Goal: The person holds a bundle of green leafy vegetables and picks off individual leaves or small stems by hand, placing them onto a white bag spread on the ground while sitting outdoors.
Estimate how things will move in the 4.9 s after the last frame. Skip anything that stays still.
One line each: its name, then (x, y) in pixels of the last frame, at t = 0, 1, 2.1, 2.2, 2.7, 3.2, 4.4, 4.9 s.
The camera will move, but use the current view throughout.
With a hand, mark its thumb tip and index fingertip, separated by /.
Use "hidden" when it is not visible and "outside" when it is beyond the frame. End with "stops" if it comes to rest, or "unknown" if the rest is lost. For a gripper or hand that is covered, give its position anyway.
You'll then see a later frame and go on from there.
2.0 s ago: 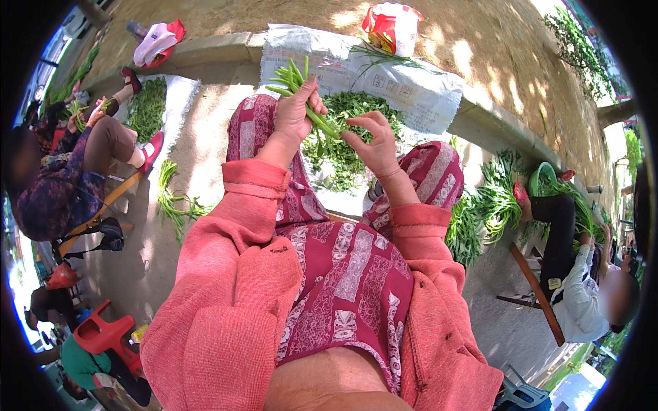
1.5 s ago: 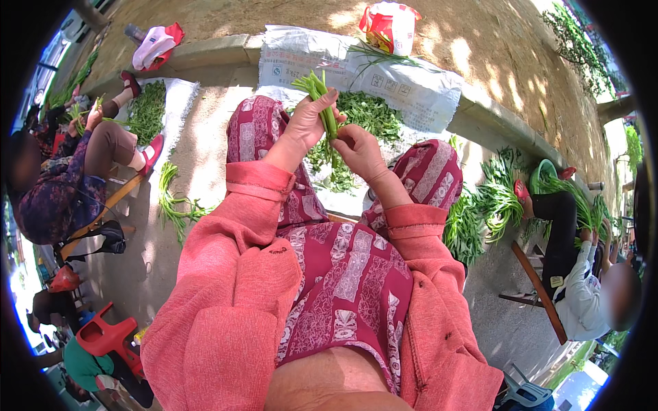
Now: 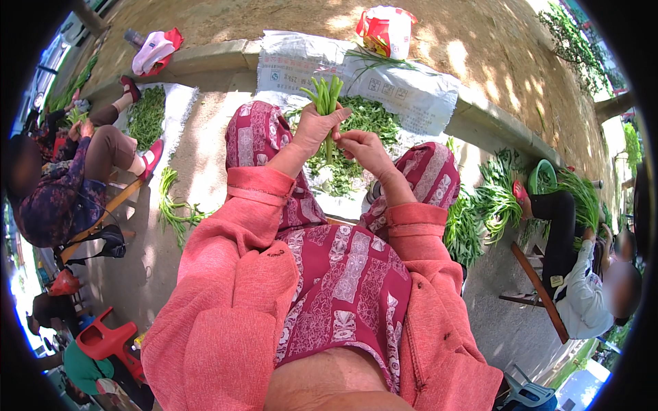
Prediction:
bundle of green vegetable stems: (327, 119) (336, 133) stops
left hand: (349, 110)/(343, 111) (360, 139)/(350, 139) (357, 151)/(349, 147) (359, 148)/(351, 145) (354, 141)/(346, 138) (357, 144)/(350, 141) (356, 135)/(351, 138) (358, 134)/(351, 138)
right hand: (343, 139)/(337, 139) (372, 124)/(371, 120) (370, 133)/(373, 134) (371, 131)/(374, 132) (389, 123)/(394, 131) (370, 130)/(368, 125) (375, 124)/(375, 116) (371, 126)/(371, 125)

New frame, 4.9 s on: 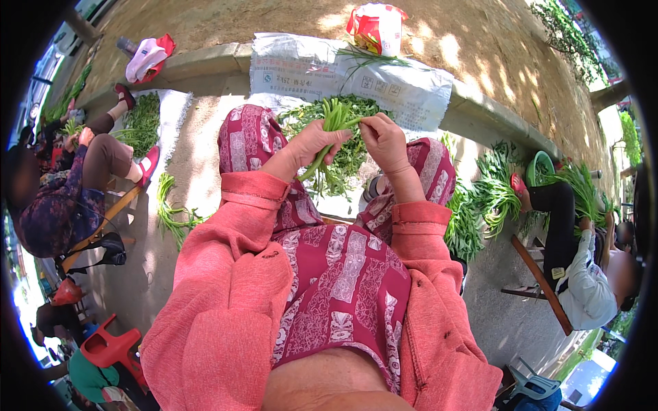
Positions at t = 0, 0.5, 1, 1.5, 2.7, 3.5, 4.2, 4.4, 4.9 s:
left hand: (350, 133)/(344, 137) (348, 134)/(342, 143) (349, 135)/(344, 134) (350, 140)/(340, 140) (342, 133)/(337, 138) (350, 146)/(349, 133) (353, 142)/(347, 144) (354, 137)/(348, 140) (343, 120)/(342, 129)
right hand: (363, 125)/(363, 124) (395, 111)/(397, 114) (367, 125)/(363, 113) (359, 131)/(357, 127) (381, 119)/(387, 129) (363, 131)/(359, 131) (363, 133)/(364, 135) (365, 127)/(368, 130) (380, 123)/(376, 117)

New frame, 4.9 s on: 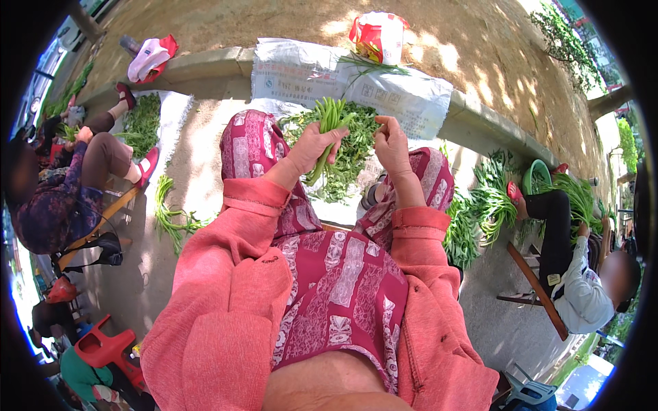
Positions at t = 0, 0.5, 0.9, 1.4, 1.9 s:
bundle of green vegetable stems: (327, 136) (332, 139) (335, 140) (335, 143) (337, 147)
right hand: (380, 130)/(376, 124) (337, 152)/(346, 144) (348, 144)/(346, 140) (346, 144)/(344, 132) (333, 149)/(328, 137)

